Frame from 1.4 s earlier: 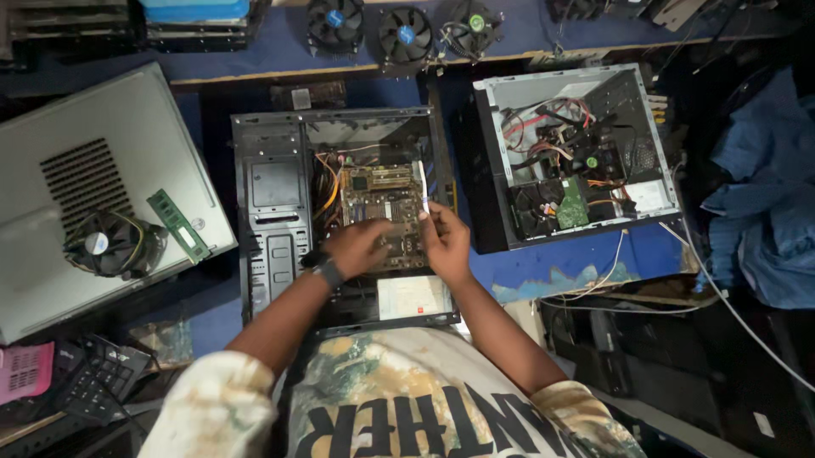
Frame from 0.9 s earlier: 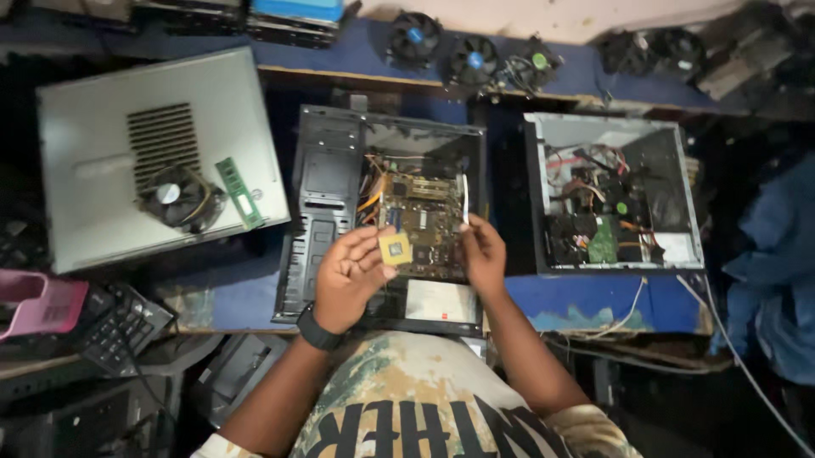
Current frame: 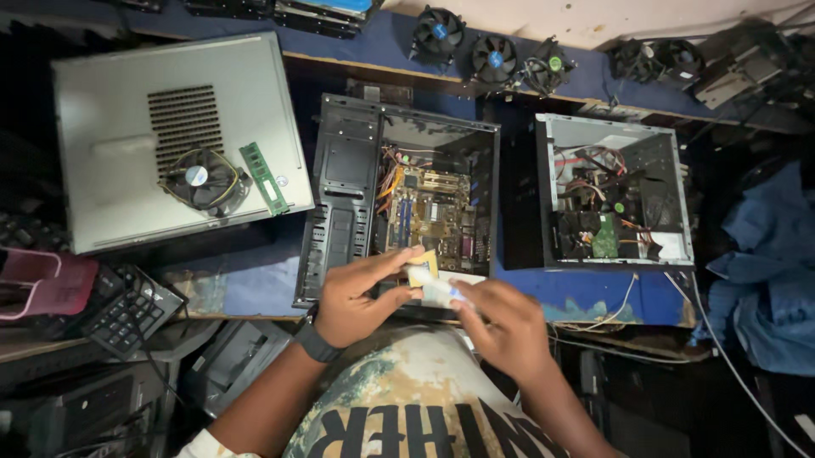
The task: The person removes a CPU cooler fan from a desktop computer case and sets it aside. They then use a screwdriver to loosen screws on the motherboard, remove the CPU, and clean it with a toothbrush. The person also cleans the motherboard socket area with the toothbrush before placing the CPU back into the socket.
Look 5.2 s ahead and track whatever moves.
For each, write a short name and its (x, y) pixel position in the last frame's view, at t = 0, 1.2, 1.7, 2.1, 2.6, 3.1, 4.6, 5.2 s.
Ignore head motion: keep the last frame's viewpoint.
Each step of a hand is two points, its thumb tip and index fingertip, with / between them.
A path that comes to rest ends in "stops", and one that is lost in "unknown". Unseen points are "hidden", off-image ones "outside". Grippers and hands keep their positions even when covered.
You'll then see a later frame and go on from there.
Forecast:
square CPU chip: (424, 267) hidden (434, 276) (430, 282) (432, 287) (454, 342) (437, 351) (437, 334)
white and blue toothbrush: (455, 294) (450, 267) (443, 252) (436, 268) (464, 261) (528, 268) (520, 297) (519, 293)
left hand: (412, 291)/(408, 247) (430, 301)/(431, 270) (423, 292)/(421, 246) (417, 297)/(421, 255) (420, 309)/(410, 264) (453, 388)/(416, 325) (431, 396)/(416, 321) (432, 369)/(415, 308)
right hand: (466, 299)/(465, 278) (437, 285)/(421, 275) (464, 278)/(412, 276) (469, 280)/(408, 281) (474, 294)/(440, 276) (489, 320)/(480, 315) (463, 392)/(457, 323) (457, 368)/(455, 304)

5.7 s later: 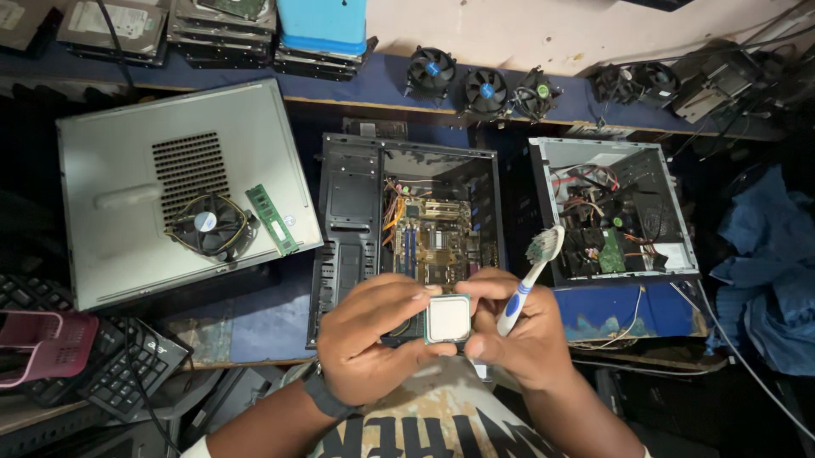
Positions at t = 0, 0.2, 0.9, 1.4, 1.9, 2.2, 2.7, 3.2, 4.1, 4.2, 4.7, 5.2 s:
square CPU chip: (448, 318) (448, 316) (445, 311) (448, 304) (445, 290) (453, 286) (455, 318) (472, 309) (459, 315) (459, 316) (459, 302) (446, 294)
white and blue toothbrush: (522, 291) (520, 289) (514, 287) (507, 281) (492, 285) (495, 286) (493, 316) (508, 309) (485, 312) (485, 312) (495, 307) (522, 300)
left hand: (444, 350)/(424, 294) (445, 347)/(425, 292) (442, 340)/(422, 286) (445, 329)/(436, 271) (443, 309)/(435, 261) (453, 306)/(444, 263) (451, 332)/(443, 291) (427, 331)/(417, 308) (459, 332)/(452, 298) (461, 331)/(454, 297) (454, 313)/(452, 289) (423, 290)/(429, 279)
right hand: (471, 348)/(463, 290) (472, 345)/(463, 288) (469, 340)/(460, 286) (465, 311)/(464, 288) (459, 303)/(463, 290) (465, 302)/(471, 294) (465, 337)/(472, 331) (481, 323)/(488, 318) (463, 334)/(468, 338) (463, 335)/(469, 338) (478, 323)/(474, 322) (509, 308)/(501, 308)

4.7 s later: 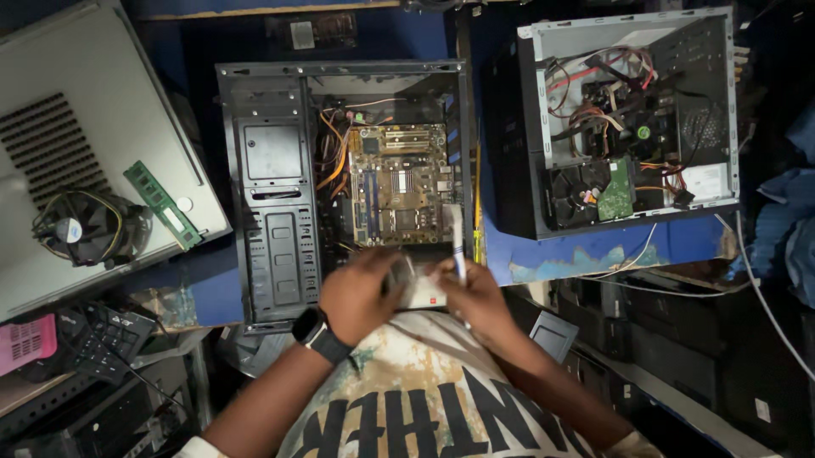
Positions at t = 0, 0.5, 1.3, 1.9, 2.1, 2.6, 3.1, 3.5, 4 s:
square CPU chip: (406, 270) (406, 244) (406, 216) (407, 220) (407, 220) (409, 218) stops
white and blue toothbrush: (460, 261) (498, 245) (494, 245) (494, 247) (495, 248) (495, 245) (496, 244) (471, 223) (408, 197)
left hand: (402, 282)/(400, 252) (381, 238)/(388, 223) (397, 221)/(397, 219) (395, 221)/(397, 216) (400, 215)/(397, 212) (396, 222)/(397, 217) (394, 229)/(396, 228) (371, 258)/(373, 246) (355, 275)/(353, 266)
right hand: (439, 281)/(435, 277) (482, 254)/(472, 254) (475, 253)/(468, 255) (475, 254)/(468, 255) (475, 254)/(468, 255) (476, 252)/(468, 253) (477, 251)/(469, 253) (458, 235)/(449, 243) (411, 218)/(419, 210)

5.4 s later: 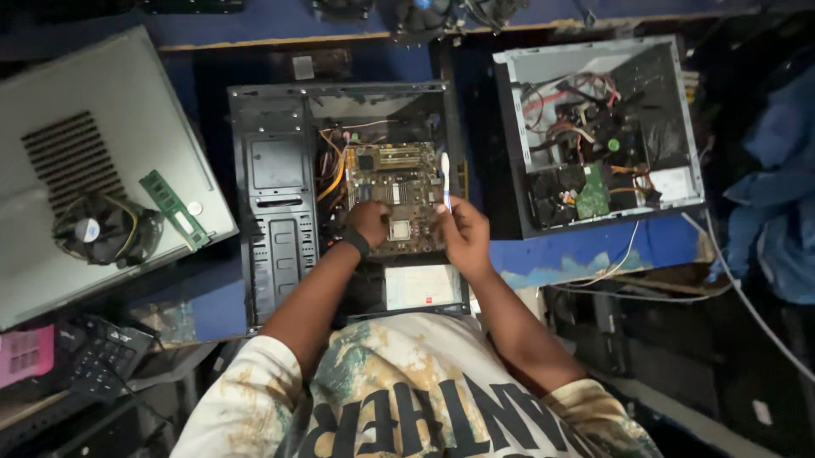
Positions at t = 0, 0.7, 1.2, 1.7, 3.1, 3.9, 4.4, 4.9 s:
white and blue toothbrush: (447, 197) (447, 195) (446, 196) (449, 191) (429, 228) (361, 239) (346, 227) (358, 236)
left hand: (384, 224)/(387, 218) (401, 216)/(382, 214) (403, 216)/(378, 211) (386, 223)/(388, 216) (368, 264)/(365, 256) (369, 264)/(365, 264) (357, 253)/(352, 255) (362, 262)/(359, 232)
right hand: (441, 208)/(435, 203) (441, 209)/(436, 203) (441, 209)/(436, 205) (444, 206)/(436, 200) (426, 244)/(421, 241) (350, 342)/(376, 303) (385, 417)/(404, 370) (366, 361)/(384, 329)

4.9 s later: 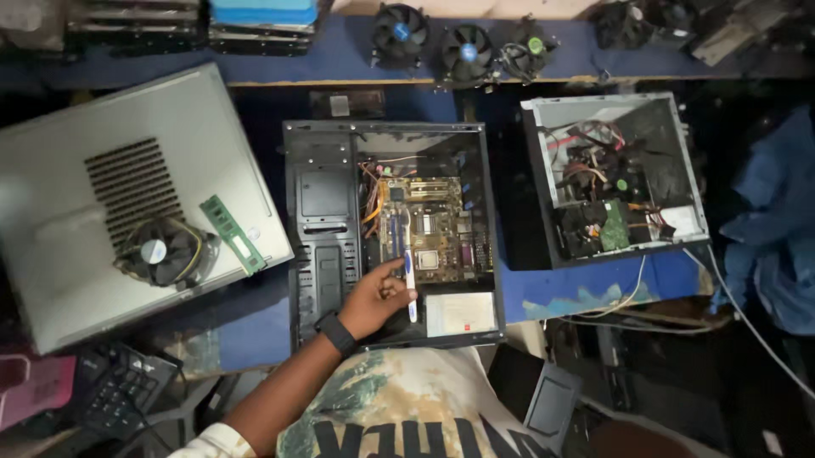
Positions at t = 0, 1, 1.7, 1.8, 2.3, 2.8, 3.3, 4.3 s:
white and blue toothbrush: (409, 267) (458, 227) (453, 225) (440, 215) (455, 222) (459, 217) (438, 209) (446, 212)
left hand: (413, 293)/(408, 264) (415, 294)/(415, 285) (403, 273)/(405, 268) stops
right hand: (457, 384)/(470, 354) (466, 264)/(474, 237) (448, 243)/(457, 236) (445, 245)/(452, 247) (451, 245)/(458, 232) (451, 240)/(453, 230) stops

